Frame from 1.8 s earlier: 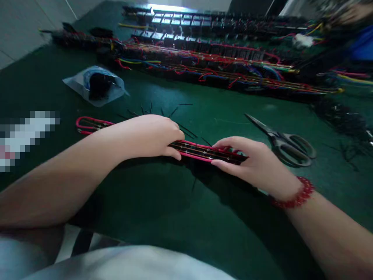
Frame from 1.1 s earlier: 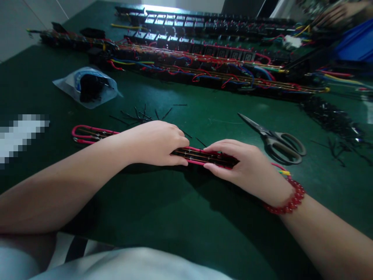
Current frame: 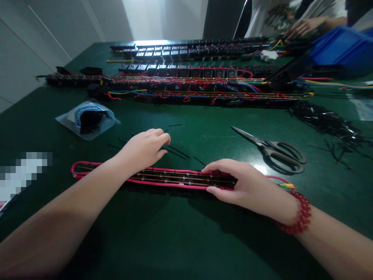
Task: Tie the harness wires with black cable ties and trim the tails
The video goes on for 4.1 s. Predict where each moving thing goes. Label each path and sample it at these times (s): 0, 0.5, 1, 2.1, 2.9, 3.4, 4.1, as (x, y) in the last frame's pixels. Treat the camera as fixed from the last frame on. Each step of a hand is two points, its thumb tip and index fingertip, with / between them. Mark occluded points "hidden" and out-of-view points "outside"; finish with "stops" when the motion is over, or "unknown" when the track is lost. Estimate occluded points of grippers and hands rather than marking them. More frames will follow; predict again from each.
black cable tie: (177, 155) (177, 155) (177, 151) (211, 170) (220, 162) (209, 176) (209, 175)
left hand: (166, 149)/(167, 146) (164, 146)/(164, 149) (166, 145)/(167, 149) (207, 187)/(207, 169) (202, 190)/(199, 178) (202, 187)/(202, 180) (201, 187)/(199, 179)
right hand: (209, 187)/(201, 175) (209, 186)/(202, 175) (209, 186)/(202, 174) (213, 171)/(211, 174) (212, 165)/(215, 166) (208, 176)/(208, 179) (209, 174)/(205, 179)

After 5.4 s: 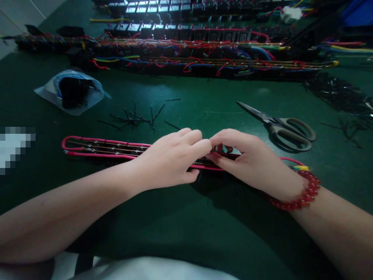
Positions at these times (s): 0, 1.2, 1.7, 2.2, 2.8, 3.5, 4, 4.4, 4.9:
black cable tie: hidden (209, 176) (209, 164) (208, 152) (208, 156) stops
left hand: (193, 161)/(200, 156) (204, 168)/(204, 154) (205, 163)/(202, 154) stops
right hand: (211, 154)/(205, 154) (208, 155)/(205, 149) (213, 152)/(207, 151) (212, 152)/(208, 150) (210, 156)/(208, 152) (212, 157)/(212, 151) (215, 157)/(216, 157) (213, 158)/(213, 158) (209, 157)/(208, 148)

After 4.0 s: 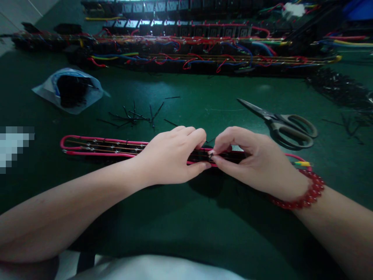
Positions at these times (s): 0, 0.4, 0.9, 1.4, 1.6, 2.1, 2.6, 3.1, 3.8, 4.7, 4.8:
black cable tie: (210, 155) (209, 155) (208, 155) (207, 157) (206, 155) (206, 149) (208, 155) (207, 157) (206, 158) hidden hidden
left hand: (205, 161)/(197, 150) (203, 160)/(197, 150) (203, 159)/(197, 151) (201, 159)/(197, 151) (201, 159)/(197, 150) (203, 159)/(196, 151) (203, 160)/(197, 151) (201, 161)/(197, 151) (202, 160)/(199, 152) (209, 163)/(205, 167) (211, 164)/(205, 167)
right hand: (216, 154)/(216, 154) (214, 156)/(214, 156) (210, 155)/(208, 146) (207, 161)/(203, 145) (206, 160)/(206, 156) (207, 156)/(206, 160) (209, 155)/(212, 159) (208, 155)/(213, 159) (208, 159)/(209, 161) (208, 164)/(207, 162) (208, 165)/(207, 162)

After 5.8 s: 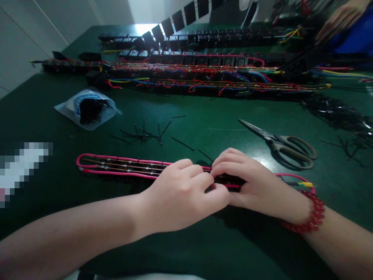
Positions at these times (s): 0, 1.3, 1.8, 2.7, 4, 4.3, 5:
left hand: (216, 189)/(213, 191) (225, 220)/(223, 210) (224, 221)/(222, 213) (222, 202)/(215, 201) (216, 212)/(218, 201) (216, 210)/(216, 201) (220, 214)/(216, 205)
right hand: (213, 187)/(211, 183) (216, 184)/(210, 184) (216, 182)/(211, 180) (216, 182)/(208, 171) (218, 182)/(214, 175) (218, 183)/(215, 183) (218, 182)/(214, 182)

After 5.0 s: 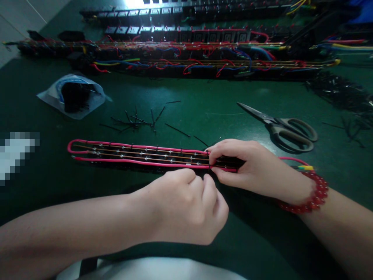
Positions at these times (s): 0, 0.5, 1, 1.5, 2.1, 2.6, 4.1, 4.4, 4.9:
black cable tie: (210, 170) (210, 170) (210, 168) (209, 169) (209, 169) (210, 170) (224, 195) stops
left hand: (215, 198)/(212, 190) (216, 187)/(212, 184) (217, 185)/(213, 183) (214, 190)/(214, 185) (212, 193)/(211, 186) (214, 196)/(209, 190) (172, 167)/(177, 153) (172, 166)/(175, 156) (175, 167)/(177, 155)
right hand: (215, 166)/(211, 167) (214, 167)/(210, 167) (214, 167)/(210, 168) (215, 168)/(210, 167) (214, 168)/(210, 167) (214, 167)/(211, 165) (215, 162)/(214, 148) (223, 150)/(219, 142) (211, 162)/(206, 149)

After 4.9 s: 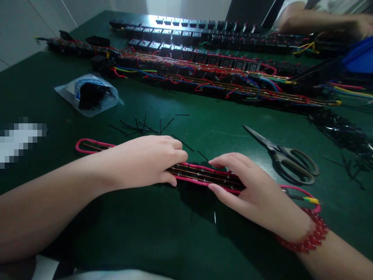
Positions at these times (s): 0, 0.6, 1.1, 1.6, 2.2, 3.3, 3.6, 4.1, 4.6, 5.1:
black cable tie: (184, 144) (187, 148) (179, 150) (180, 146) hidden (181, 145) (180, 144) (180, 145) (185, 148) (194, 154)
left hand: (175, 180)/(179, 168) (188, 151)/(189, 149) (175, 141)/(180, 142) (175, 142)/(181, 142) (179, 146)/(187, 144) (179, 146)/(188, 142) (178, 145)/(185, 142) (178, 145)/(182, 144) (177, 140)/(179, 143) (192, 151)/(198, 149)
right hand: (212, 181)/(209, 167) (208, 183)/(202, 171) (208, 184)/(202, 171) (208, 184)/(203, 172) (198, 170)/(195, 157) (207, 169)/(195, 161) (207, 169)/(195, 160) (207, 169)/(196, 160) (207, 169)/(195, 160) (204, 168)/(197, 160)

